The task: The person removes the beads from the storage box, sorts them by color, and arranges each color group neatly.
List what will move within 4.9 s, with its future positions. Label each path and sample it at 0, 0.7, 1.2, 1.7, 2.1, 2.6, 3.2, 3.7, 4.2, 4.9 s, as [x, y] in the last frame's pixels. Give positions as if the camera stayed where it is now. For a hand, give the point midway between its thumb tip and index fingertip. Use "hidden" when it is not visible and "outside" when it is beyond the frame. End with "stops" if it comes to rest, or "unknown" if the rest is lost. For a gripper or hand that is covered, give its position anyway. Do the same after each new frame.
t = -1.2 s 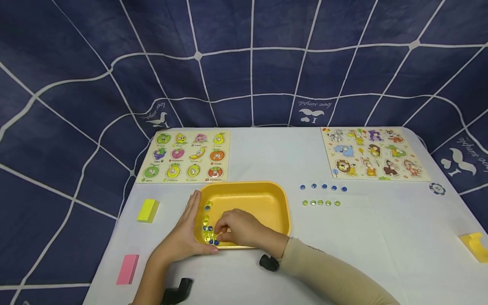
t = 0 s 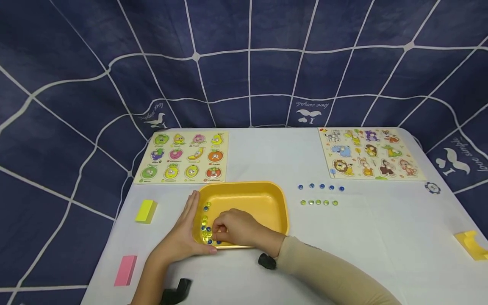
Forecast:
yellow glass bead: hidden hidden hidden [245, 216] [285, 195] [337, 190] [346, 201] stops
right hand: [210, 242] [212, 244] [213, 238] [242, 220] [284, 199] [337, 194] [348, 204] [347, 206] [318, 198] [234, 224]

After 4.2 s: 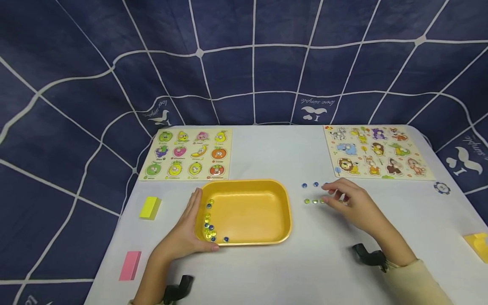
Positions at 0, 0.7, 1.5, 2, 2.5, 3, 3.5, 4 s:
blue glass bead: [226, 239] [226, 239] [226, 239] [226, 239] [235, 230] [278, 199] [338, 180] [360, 180]
right hand: [321, 198] [236, 222] [221, 244] [222, 244] [232, 236] [277, 205] [339, 185] [361, 184]

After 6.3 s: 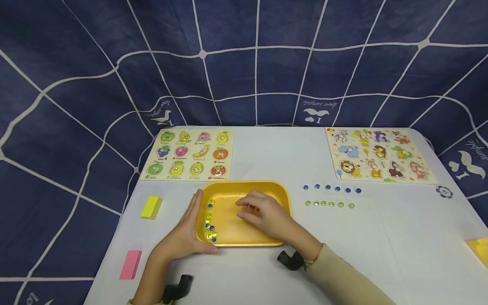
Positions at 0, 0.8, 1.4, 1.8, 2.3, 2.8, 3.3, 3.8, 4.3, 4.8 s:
blue glass bead: [213, 239] [213, 239] [213, 239] [217, 240] [217, 240] [217, 240] [218, 230] [225, 220] [269, 190] [337, 181]
right hand: [234, 214] [212, 233] [214, 243] [214, 245] [215, 245] [213, 245] [214, 236] [221, 225] [267, 194] [336, 184]

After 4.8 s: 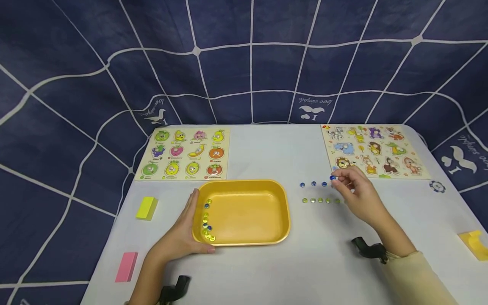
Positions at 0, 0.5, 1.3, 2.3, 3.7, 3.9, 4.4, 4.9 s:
blue glass bead: [333, 178] [367, 181] [367, 187] hidden [367, 186] stops
right hand: [333, 181] [367, 184] [368, 189] [333, 170] [210, 206] [209, 209] [206, 209] [211, 207]

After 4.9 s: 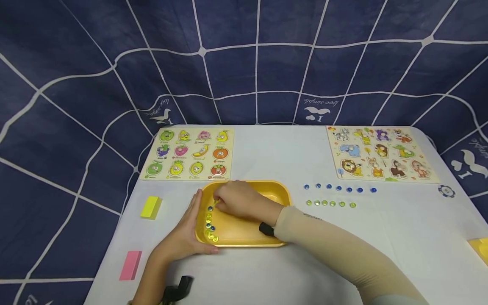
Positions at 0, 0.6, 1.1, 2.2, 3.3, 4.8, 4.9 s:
yellow glass bead: [216, 202] [240, 178] [311, 175] [368, 205] [363, 204] stops
right hand: [214, 208] [237, 183] [311, 182] [368, 209] [363, 208] [271, 194] [256, 195]

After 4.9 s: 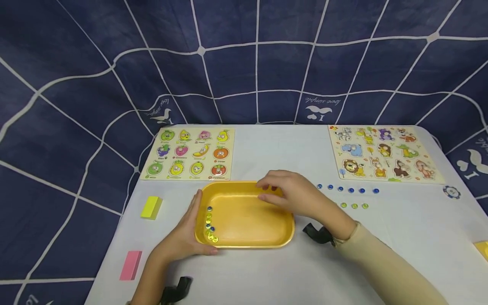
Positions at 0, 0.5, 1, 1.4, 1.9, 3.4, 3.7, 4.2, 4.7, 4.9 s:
blue glass bead: [210, 208] [210, 208] [210, 208] [210, 208] [210, 209] [291, 173] [340, 170] [383, 182] [389, 191] [388, 191]
right hand: [255, 197] [218, 204] [213, 215] [210, 216] [205, 213] [292, 179] [341, 176] [384, 186] [388, 195] [387, 196]

